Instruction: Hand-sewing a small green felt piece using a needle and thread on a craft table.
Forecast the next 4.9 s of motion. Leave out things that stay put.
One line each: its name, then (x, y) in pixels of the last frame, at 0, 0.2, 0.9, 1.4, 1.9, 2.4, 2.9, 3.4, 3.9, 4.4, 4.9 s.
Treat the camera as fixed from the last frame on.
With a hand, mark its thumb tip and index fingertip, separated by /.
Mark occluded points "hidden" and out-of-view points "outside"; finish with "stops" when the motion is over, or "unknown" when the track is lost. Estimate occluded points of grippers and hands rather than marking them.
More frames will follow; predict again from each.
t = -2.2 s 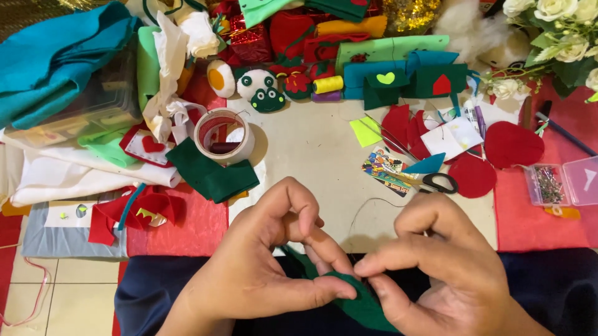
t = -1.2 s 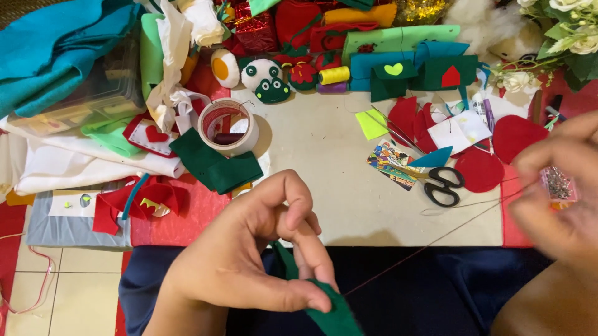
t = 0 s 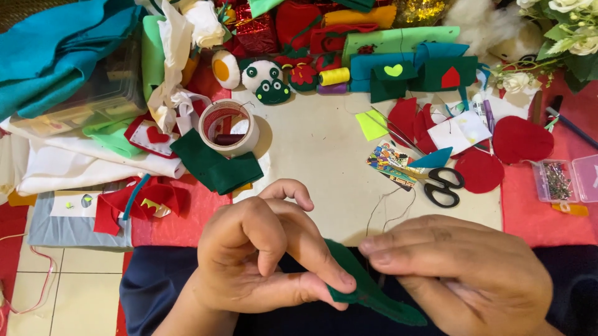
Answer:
small dark green felt piece: (370, 291) (372, 293) (370, 293) (372, 293) (371, 288) (372, 288) (374, 292) (379, 292) (367, 253) (375, 273) (376, 268)
sewing needle with dark red thread: (381, 278) (369, 281) (367, 283) (369, 284) (367, 279) (368, 279) (369, 275) (367, 264) (386, 204) (393, 203) (455, 155)
left hand: (326, 290)/(264, 261) (333, 290)/(271, 261) (333, 290)/(271, 259) (333, 289)/(271, 258) (335, 286)/(271, 253) (337, 281)/(273, 251) (341, 284)/(279, 245) (351, 280)/(300, 224) (342, 273)/(283, 229) (347, 270)/(294, 239) (346, 280)/(287, 250)
right hand: (386, 259)/(376, 257) (380, 268)/(368, 263) (377, 269)/(365, 266) (378, 270)/(367, 266) (379, 265)/(367, 260) (379, 267)/(367, 261) (378, 260)/(370, 258) (384, 260)/(372, 252) (416, 211)/(396, 226) (411, 222)/(406, 186) (480, 148)/(475, 121)

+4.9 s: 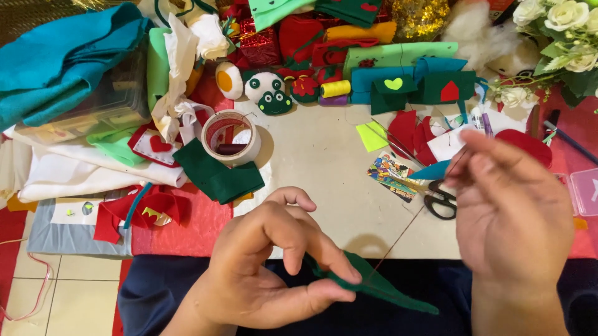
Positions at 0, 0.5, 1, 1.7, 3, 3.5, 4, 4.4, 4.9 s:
small dark green felt piece: (376, 283) (366, 257) (380, 287) (395, 284) (389, 265) stops
sewing needle with dark red thread: (453, 168) (433, 203) (402, 269) (449, 262) (403, 322) (400, 322) (395, 315) (399, 311) (398, 308)
left hand: (345, 294)/(288, 264) (336, 279)/(283, 286) (360, 303)/(371, 257) (363, 302)/(377, 287) (335, 289)/(385, 305) (328, 282)/(381, 303) (348, 288)/(383, 299) (359, 287)/(384, 294) (357, 284)/(383, 293)
right hand: (478, 161)/(473, 135) (460, 192)/(458, 182) (396, 296)/(393, 281) (544, 301)/(479, 295) outside/(425, 305) outside/(421, 308) outside/(412, 305) outside/(417, 297) outside/(415, 296)

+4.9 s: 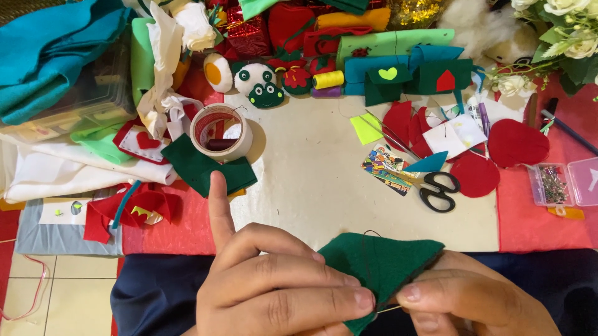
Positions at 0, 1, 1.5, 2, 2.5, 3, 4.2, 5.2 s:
small dark green felt piece: (378, 267) (379, 266) (373, 263) (389, 258) (402, 263) (403, 261) (406, 272) (380, 300)
sewing needle with dark red thread: (389, 309) (390, 324) (379, 307) (476, 273) (496, 270) (499, 284) hidden (392, 289)
left hand: (340, 291)/(370, 298) (343, 277)/(364, 289) (330, 299)/(344, 280) (374, 327)/(387, 287) (373, 322)/(372, 279) (373, 304)/(363, 297) (373, 306)/(343, 254) (346, 312)/(314, 228)
right hand: outside/(406, 296) (432, 314)/(411, 293) (524, 287)/(512, 261) (454, 284)/(496, 248) (488, 258)/(526, 243) (482, 327)/(523, 263) (501, 310)/(505, 266) (411, 283)/(393, 271)

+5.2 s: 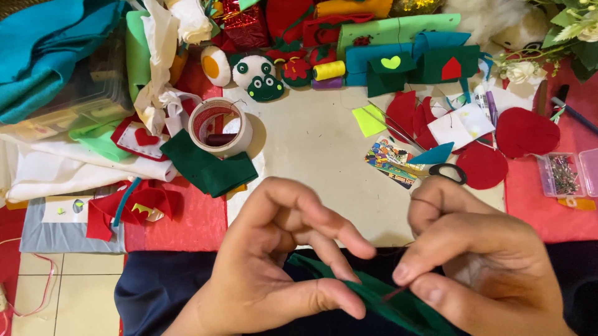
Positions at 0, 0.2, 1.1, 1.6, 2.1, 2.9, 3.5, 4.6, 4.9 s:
small dark green felt piece: (388, 301) (390, 300) (389, 299) (395, 303) (403, 296) (398, 300) (397, 304) (223, 218) (278, 225)
sewing needle with dark red thread: (400, 287) (417, 203) (454, 234) (443, 228) (432, 232) (434, 222) (413, 215) (354, 212) (344, 212)
left hand: (352, 313)/(318, 226) (362, 303)/(339, 221) (372, 296)/(354, 220) (382, 304)/(371, 231) (389, 308)/(389, 230) (399, 318)/(400, 231) (395, 312)/(400, 236) (209, 200)/(201, 159) (277, 214)/(264, 178)
right hand: (420, 281)/(400, 269) (438, 279)/(418, 265) (481, 257)/(465, 242) (482, 245)/(466, 224) (461, 239)/(448, 222) (457, 223)/(448, 205) (428, 206)/(425, 196) unknown

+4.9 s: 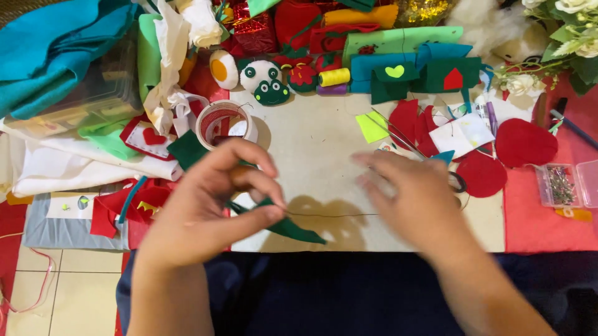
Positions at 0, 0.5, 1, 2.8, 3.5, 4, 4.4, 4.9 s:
small dark green felt piece: (283, 225) (317, 234) (289, 238) hidden hidden (90, 168) (353, 244) (363, 270)
sewing needle with dark red thread: (346, 215) (343, 200) (346, 200) hidden hidden hidden hidden (376, 250)
left hand: (282, 214)/(271, 179) (319, 223)/(322, 195) (293, 216)/(279, 183) unknown
right hand: (370, 176)/(358, 159) (337, 222)/(335, 222) (372, 214)/(371, 204) unknown

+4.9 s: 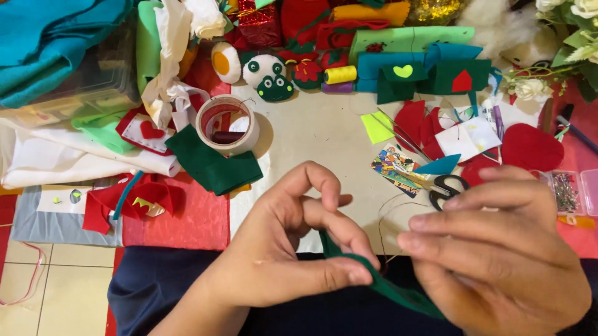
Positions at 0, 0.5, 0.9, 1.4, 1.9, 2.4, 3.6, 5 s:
small dark green felt piece: (381, 282) (384, 298) (384, 300) (382, 299) (384, 301) (386, 302) (382, 299) (356, 242)
sewing needle with dark red thread: (391, 258) (392, 278) (393, 281) (389, 281) (390, 282) (389, 274) (376, 255) (365, 248)
left hand: (367, 279)/(329, 214) (376, 296)/(337, 224) (375, 297)/(340, 223) (375, 295)/(339, 224) (376, 296)/(343, 225) (376, 298)/(343, 225) (370, 281)/(333, 215) (360, 230)/(314, 191)
right hand: (405, 249)/(409, 242) (406, 260)/(401, 267) (424, 281)/(407, 271) (416, 280)/(402, 270) (424, 289)/(407, 271) (403, 266)/(394, 266) (384, 255)/(389, 250) (370, 268)/(368, 267)

